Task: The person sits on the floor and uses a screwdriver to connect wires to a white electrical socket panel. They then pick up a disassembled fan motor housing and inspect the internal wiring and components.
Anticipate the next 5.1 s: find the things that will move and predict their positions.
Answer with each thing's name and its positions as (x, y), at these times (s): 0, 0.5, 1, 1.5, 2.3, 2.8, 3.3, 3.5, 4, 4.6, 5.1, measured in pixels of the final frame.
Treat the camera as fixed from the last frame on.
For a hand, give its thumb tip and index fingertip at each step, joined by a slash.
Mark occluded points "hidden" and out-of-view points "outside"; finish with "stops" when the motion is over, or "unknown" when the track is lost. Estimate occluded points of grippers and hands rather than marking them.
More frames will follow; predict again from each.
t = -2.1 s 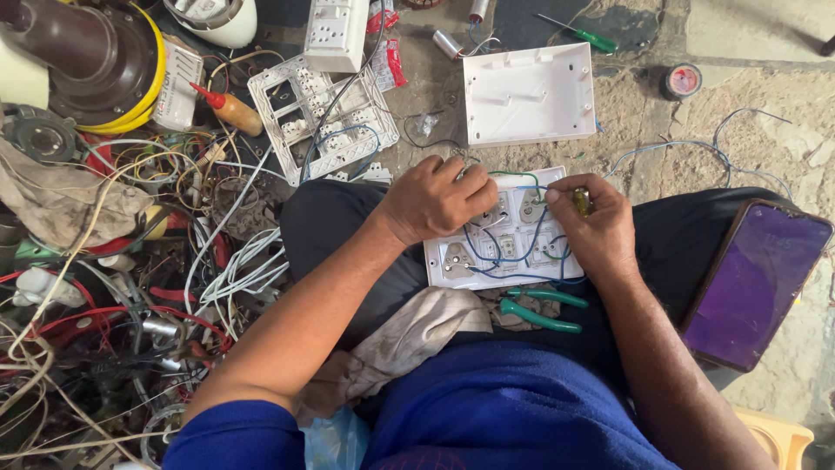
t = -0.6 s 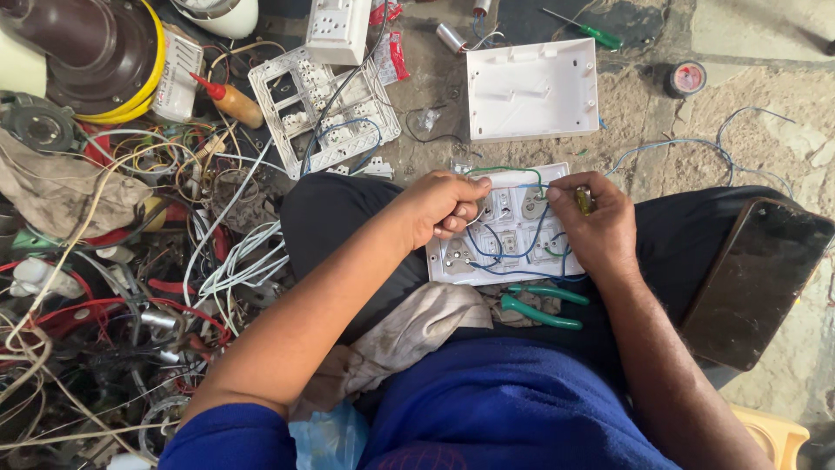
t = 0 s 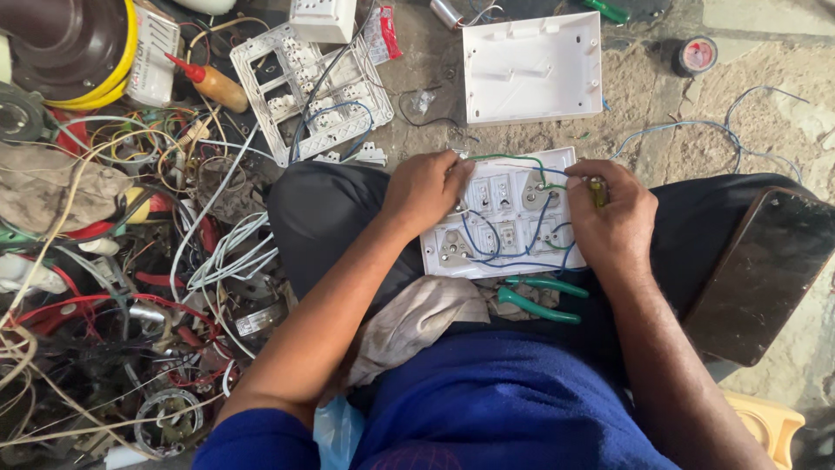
yellow-handled screwdriver: (596, 191) (608, 204) (598, 208) (606, 201) (579, 207) (573, 203) (582, 198) stops
left hand: (470, 166)/(455, 174) (468, 171)/(452, 175) (470, 171)/(452, 175) (469, 173)/(453, 177) (469, 176)/(454, 178) (473, 175)/(457, 176) (471, 173)/(454, 176) (470, 174)/(461, 165) (459, 196)/(466, 183) (460, 191)/(470, 183) (473, 192)/(487, 187)
right hand: (578, 179)/(576, 169) (593, 193)/(588, 185) (585, 196)/(580, 188) (588, 196)/(584, 187) (567, 207)/(562, 192) (559, 205)/(556, 194) (547, 196)/(570, 179) (555, 195)/(569, 189) (557, 199)/(567, 191) stops

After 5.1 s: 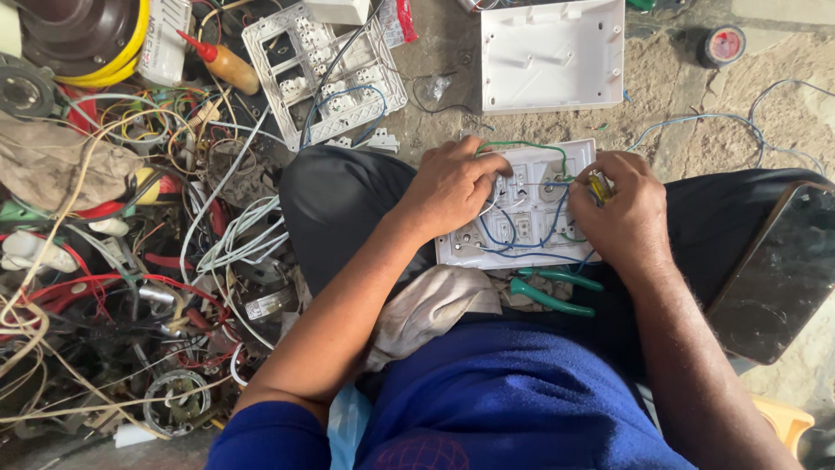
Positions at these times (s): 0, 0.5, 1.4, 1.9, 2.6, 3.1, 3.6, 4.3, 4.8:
yellow-handled screwdriver: (599, 187) (594, 190) (592, 186) (591, 186) (587, 187) (588, 188) (587, 185) (577, 183) (564, 178)
left hand: (489, 177)/(504, 172) (505, 190)/(503, 167) (505, 193)/(500, 156) (508, 197)/(501, 157) (510, 209)/(496, 163) (506, 185)/(501, 174) (502, 193)/(497, 166) (493, 196)/(492, 171) (490, 195)/(489, 175)
right hand: (579, 186)/(588, 175) (574, 186)/(586, 171) (570, 187)/(579, 175) (568, 185)/(577, 174) (566, 190)/(570, 178) (565, 191)/(569, 176) (570, 185)/(572, 171) (561, 191)/(564, 177) (552, 192)/(562, 170)

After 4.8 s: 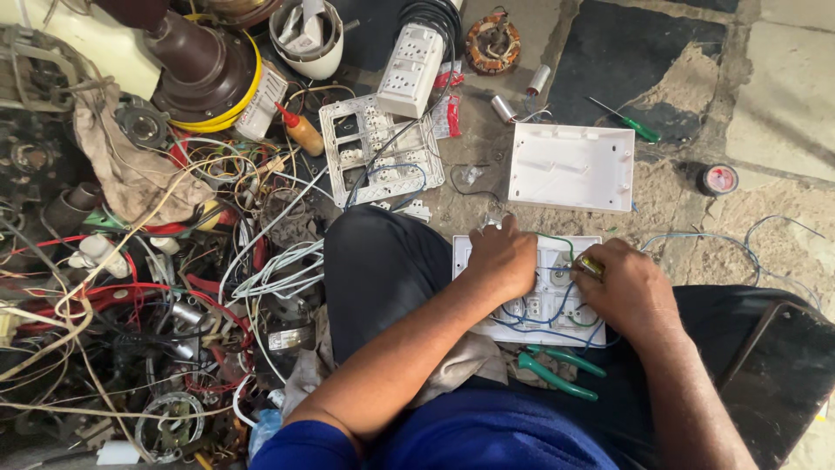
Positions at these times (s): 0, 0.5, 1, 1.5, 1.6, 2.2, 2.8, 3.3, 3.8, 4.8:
white socket panel with wires: (528, 289) (536, 283) (539, 282) (537, 284) (536, 284) (533, 286) (537, 285) (539, 273) (561, 212) (554, 221)
yellow-handled screwdriver: (587, 266) (600, 267) (603, 265) (544, 259) (539, 261) (547, 267) (622, 285) (626, 281) (690, 239) (667, 254)
left hand: (518, 271)/(518, 254) (519, 244)/(520, 229) (510, 240)/(518, 234) (502, 245)/(515, 236) (503, 245)/(514, 236) (506, 249)/(513, 238) (505, 245)/(517, 233) (533, 218)/(525, 215) (555, 134)/(540, 129) (543, 143)/(534, 140)
right hand: (575, 277)/(585, 259) (585, 274)/(598, 263) (585, 274)/(598, 260) (540, 267)/(539, 252) (538, 267)/(537, 254) (539, 275)/(541, 252) (606, 283)/(618, 272) (598, 277)/(612, 264) (657, 218)/(684, 201) (641, 230)/(652, 212)

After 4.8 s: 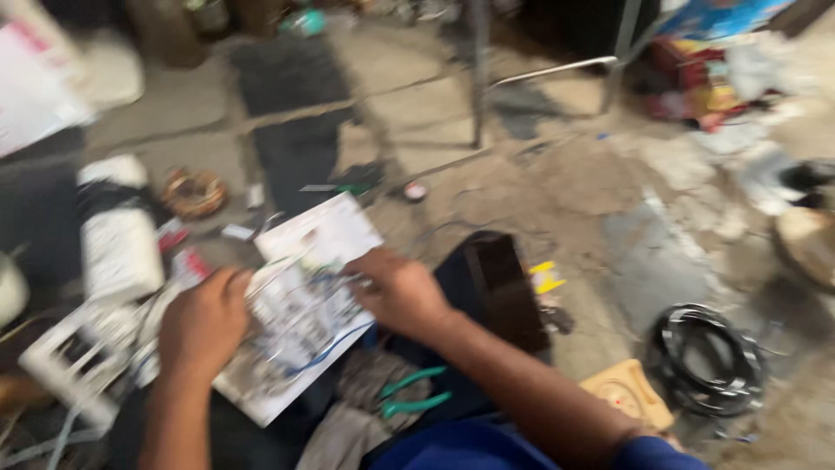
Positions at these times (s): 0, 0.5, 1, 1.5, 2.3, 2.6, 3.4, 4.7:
white socket panel with wires: (298, 326) (311, 338) (344, 321) (349, 318) (350, 318) (349, 319) (349, 327) (348, 331)
yellow-handled screwdriver: (381, 292) (382, 300) (393, 289) (394, 288) (385, 292) (387, 291) (370, 293) (354, 309)
left hand: (246, 276)/(243, 277) (273, 292)/(268, 299) (303, 304)/(304, 305) (307, 302)/(309, 305) (309, 306)/(310, 298) (311, 306)/(311, 299) (313, 307)/(311, 303) (318, 310)/(314, 304)
right hand: (355, 289)/(349, 273) (362, 299)/(358, 291) (384, 293)/(375, 281) (383, 292)/(378, 283) (377, 294)/(371, 286) (375, 296)/(370, 284) (368, 297)/(369, 276) (349, 314)/(330, 281)

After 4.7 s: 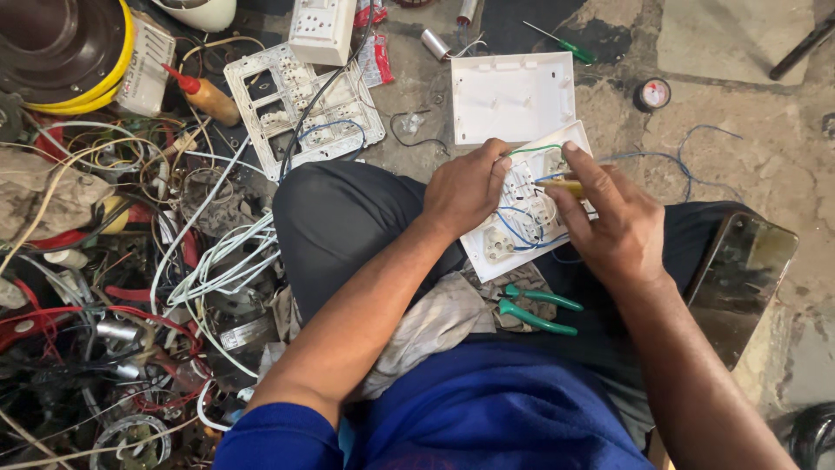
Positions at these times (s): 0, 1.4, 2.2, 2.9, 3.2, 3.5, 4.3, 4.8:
white socket panel with wires: (522, 201) (531, 205) (548, 211) (546, 212) (541, 209) (537, 202) stops
yellow-handled screwdriver: (569, 188) (561, 198) (589, 207) (579, 204) (569, 202) (553, 201) stops
left hand: (507, 162)/(503, 154) (501, 174)/(508, 155) (530, 190)/(536, 169) (524, 186)/(529, 168) (515, 184)/(524, 164) (517, 170)/(528, 149) (512, 166)/(526, 147) (520, 172)/(532, 147)
right hand: (554, 189)/(570, 142) (578, 225)/(584, 202) (598, 204)/(601, 212) (581, 217)/(581, 201) (584, 229)/(580, 204) (574, 226)/(562, 199) (549, 214)/(558, 188) (555, 208)/(570, 206)

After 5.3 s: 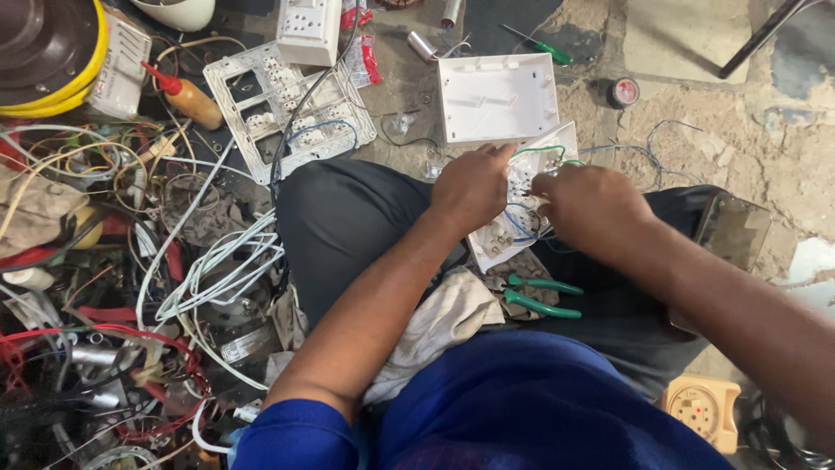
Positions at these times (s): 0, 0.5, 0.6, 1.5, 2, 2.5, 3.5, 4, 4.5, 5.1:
white socket panel with wires: (523, 196) (527, 198) (527, 198) (516, 198) (496, 172) (482, 137) (475, 128) (475, 121) (478, 118) (483, 117)
yellow-handled screwdriver: (538, 195) (534, 179) (533, 177) (527, 151) (601, 153) (557, 194) (522, 200) (522, 190) (520, 190) (514, 182)
left hand: (504, 173)/(512, 147) (508, 179)/(515, 149) (507, 176)/(514, 151) (501, 180)/(507, 153) (468, 133)/(475, 120) (461, 99)/(470, 84) (433, 88)/(445, 57) (449, 153)/(451, 99) (470, 160)/(458, 100) (473, 160)/(465, 98)
right hand: (543, 208)/(544, 195) (555, 215)/(547, 192) (562, 220)/(545, 197) (507, 181)/(531, 156) (571, 149)/(594, 128) (539, 166)/(533, 154) (506, 178)/(502, 169) (508, 168)/(503, 163) (507, 169)/(503, 163) (501, 177)/(499, 168)

